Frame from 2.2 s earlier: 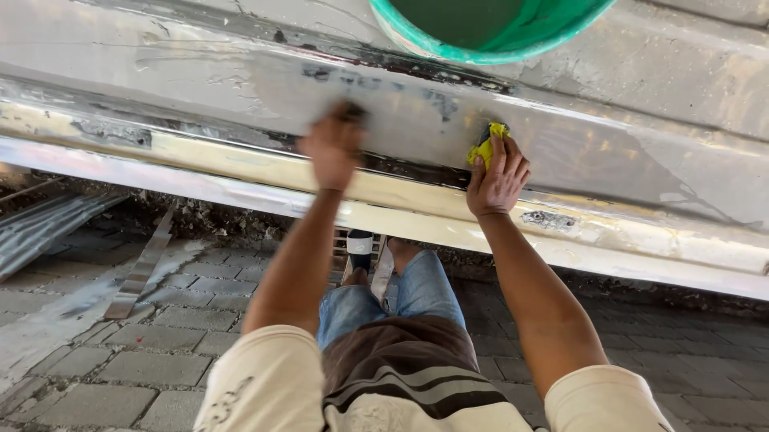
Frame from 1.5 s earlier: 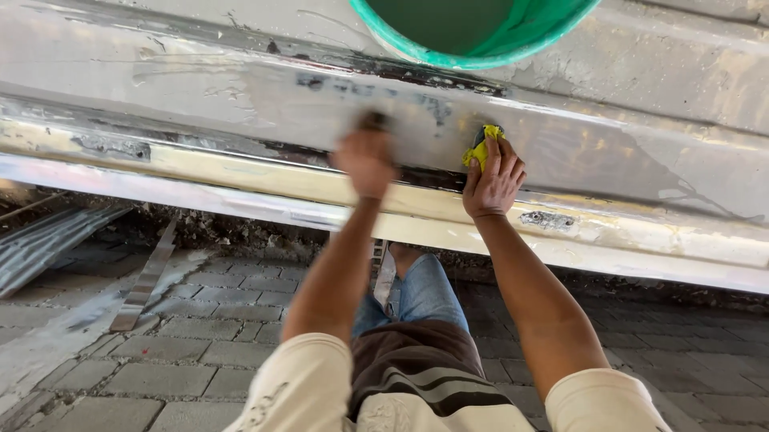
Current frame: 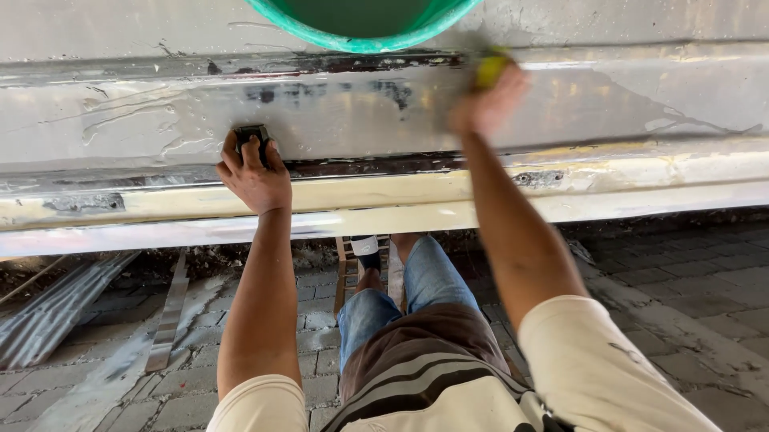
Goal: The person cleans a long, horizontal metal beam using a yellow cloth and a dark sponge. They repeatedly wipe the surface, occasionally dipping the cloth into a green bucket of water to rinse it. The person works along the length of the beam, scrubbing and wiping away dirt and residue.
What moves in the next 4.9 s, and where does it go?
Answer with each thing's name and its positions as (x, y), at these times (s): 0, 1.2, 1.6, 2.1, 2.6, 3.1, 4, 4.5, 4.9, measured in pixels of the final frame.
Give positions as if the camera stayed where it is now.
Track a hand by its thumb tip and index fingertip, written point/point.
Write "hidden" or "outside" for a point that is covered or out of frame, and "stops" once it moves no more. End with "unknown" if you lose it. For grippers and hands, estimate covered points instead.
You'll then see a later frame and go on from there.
yellow cloth: (490, 70) (510, 126) (512, 119) (490, 120) (485, 113) stops
dark sponge: (251, 140) (407, 138) (335, 137) (343, 148) (347, 133) (391, 145) (444, 173) (425, 167) (336, 165)
left hand: (269, 141)/(258, 142) (403, 157)/(412, 152) (347, 155)/(353, 150) (353, 165)/(364, 160) (353, 150)/(369, 144) (383, 167)/(393, 161) (426, 188)/(441, 176) (413, 181)/(431, 168) (343, 184)/(357, 174)
right hand: (474, 75)/(514, 64) (502, 129)/(518, 112) (499, 128)/(517, 112) (484, 127)/(497, 108) (479, 123)/(490, 102) stops

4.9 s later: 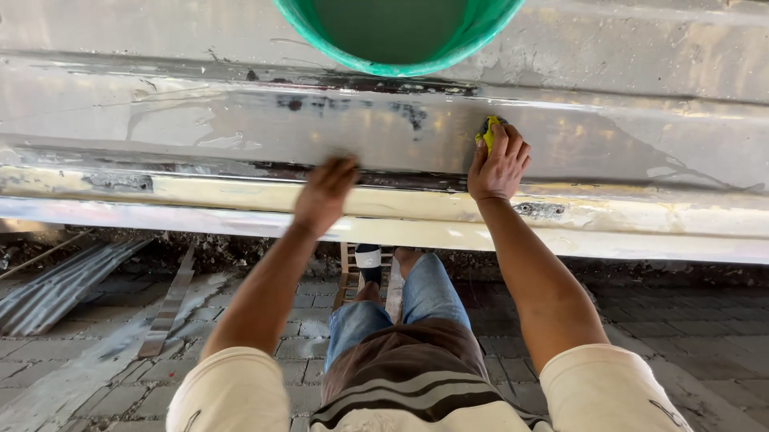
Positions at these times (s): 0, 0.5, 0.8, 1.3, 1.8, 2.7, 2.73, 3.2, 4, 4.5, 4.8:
yellow cloth: (489, 132) (491, 134) (488, 131) (489, 135) (466, 175) (372, 141) (373, 142) (377, 143) (409, 141) (408, 146) (407, 147)
dark sponge: (344, 164) (334, 167) (440, 179) (458, 180) (441, 157) (517, 140) (543, 146) (524, 124) (448, 97) (487, 80) (581, 112)
left hand: (349, 183)/(362, 175) (345, 180)/(359, 171) (424, 190)/(442, 178) (436, 192)/(453, 180) (432, 165)/(441, 148) (375, 160)/(371, 126) (375, 161)/(371, 127) (384, 151)/(382, 120) (412, 156)/(409, 131) stops
right hand: (479, 143)/(493, 124) (480, 142)/(493, 125) (479, 144)/(492, 125) (481, 144)/(493, 126) (462, 175)/(473, 161) (502, 146)/(515, 134) (524, 144)/(542, 136) (499, 129)/(516, 114) (456, 109)/(466, 90) (483, 100)/(496, 78) (554, 115)/(574, 103)

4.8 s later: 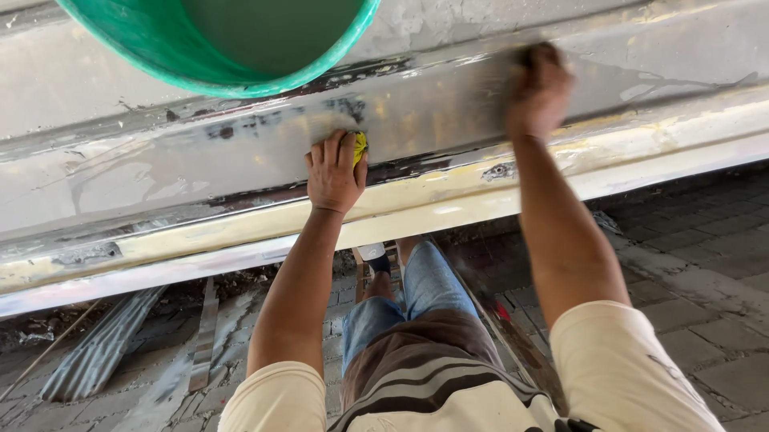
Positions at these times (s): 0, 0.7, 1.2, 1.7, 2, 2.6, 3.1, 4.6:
yellow cloth: (356, 148) (345, 144) (342, 147) (341, 143) (390, 139) (395, 139) (394, 141) (349, 149)
dark sponge: (532, 59) (513, 124) (547, 125) (535, 128) (511, 129) (567, 115) (542, 104) (453, 68)
left hand: (364, 157)/(351, 135) (354, 153)/(340, 131) (352, 154)/(339, 133) (354, 150)/(341, 130) (398, 149)/(392, 124) (399, 153)/(395, 127) (396, 154)/(392, 128) (359, 160)/(347, 136)
right hand: (505, 70)/(523, 51) (500, 122)/(507, 121) (532, 124)/(537, 119) (518, 131)/(526, 125) (506, 133)/(509, 126) (544, 109)/(541, 108) (521, 109)/(533, 102) (451, 89)/(455, 67)

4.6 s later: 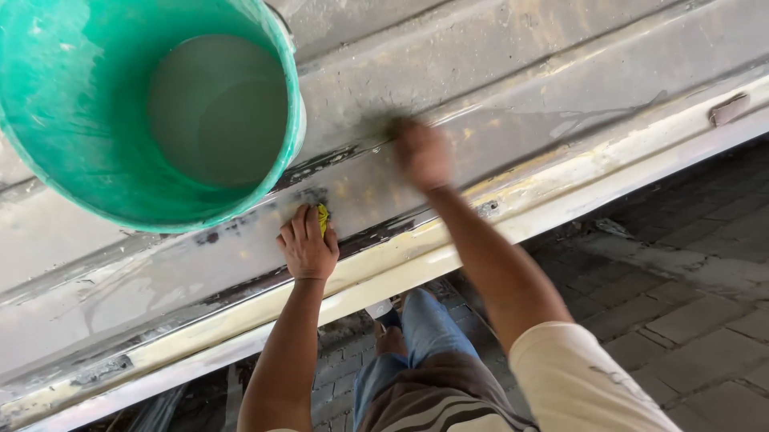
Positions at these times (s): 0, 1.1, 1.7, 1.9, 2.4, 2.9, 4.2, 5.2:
dark sponge: (396, 130) (377, 161) (415, 141) (451, 129) (511, 146) (510, 154) (390, 216) (363, 231)
right hand: (399, 146)/(398, 129) (382, 176)/(380, 162) (406, 151)/(412, 140) (436, 131)/(449, 122) (498, 152)/(507, 141) (490, 154)/(489, 154) (411, 206)/(408, 210) (385, 228)/(383, 218)

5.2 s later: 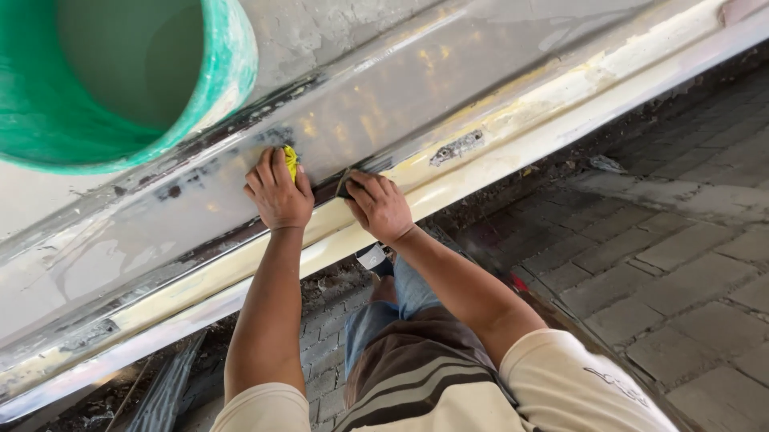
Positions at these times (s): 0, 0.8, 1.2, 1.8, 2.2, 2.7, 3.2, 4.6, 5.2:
yellow cloth: (287, 162) (292, 158) (280, 159) (261, 151) (249, 146) (381, 116) (195, 220) (227, 170) (233, 172)
dark sponge: (347, 185) (509, 65) (385, 112) (492, 75) (487, 76) (491, 76) (470, 86) (283, 105) (259, 127)
left hand: (301, 167)/(282, 148) (303, 166)/(283, 147) (295, 161)/(279, 143) (466, 58)/(465, 24) (260, 159)/(240, 137) (385, 131)/(372, 109) (215, 227)/(189, 213) (247, 180)/(221, 163) (258, 175)/(231, 158)
right hand: (370, 180)/(368, 170) (492, 65)/(505, 55) (385, 123)/(387, 106) (480, 71)/(494, 60) (477, 76)/(490, 63) (480, 72)/(496, 62) (461, 85)/(474, 76) (305, 111)/(295, 88) (269, 140)/(261, 123)

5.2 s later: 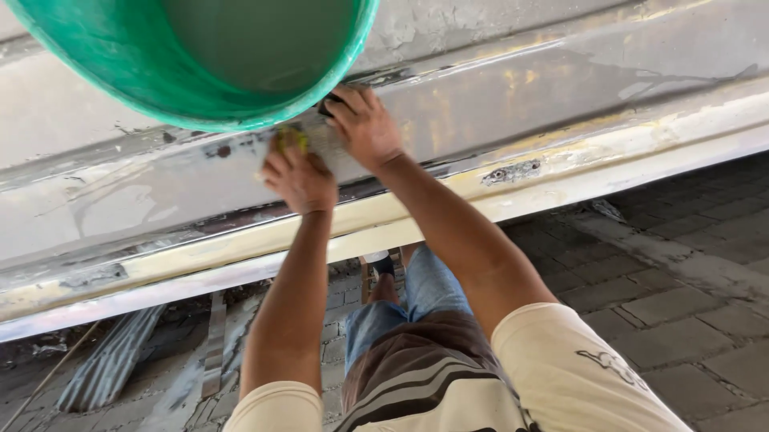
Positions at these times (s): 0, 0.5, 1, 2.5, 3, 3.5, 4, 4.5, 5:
yellow cloth: (291, 144) (350, 138) (348, 143) (311, 157) (307, 161) (307, 155) (308, 159) stops
dark sponge: (332, 104) (371, 121) (378, 149) (380, 149) (512, 113) (522, 115) (467, 132) (363, 169) (352, 165)
left hand: (314, 152)/(293, 130) (368, 162)/(358, 135) (352, 163)/(346, 134) (322, 173)/(313, 147) (318, 174)/(308, 150) (318, 170)/(309, 144) (320, 179)/(313, 145) (315, 180)/(309, 147) (314, 181)/(306, 151)
right hand: (338, 119)/(335, 101) (372, 135)/(373, 118) (394, 146)/(396, 138) (388, 157)/(391, 153) (498, 117)/(504, 111) (498, 121)/(507, 112) (459, 144)/(458, 135) (365, 183)/(368, 171) (371, 168)/(371, 158)

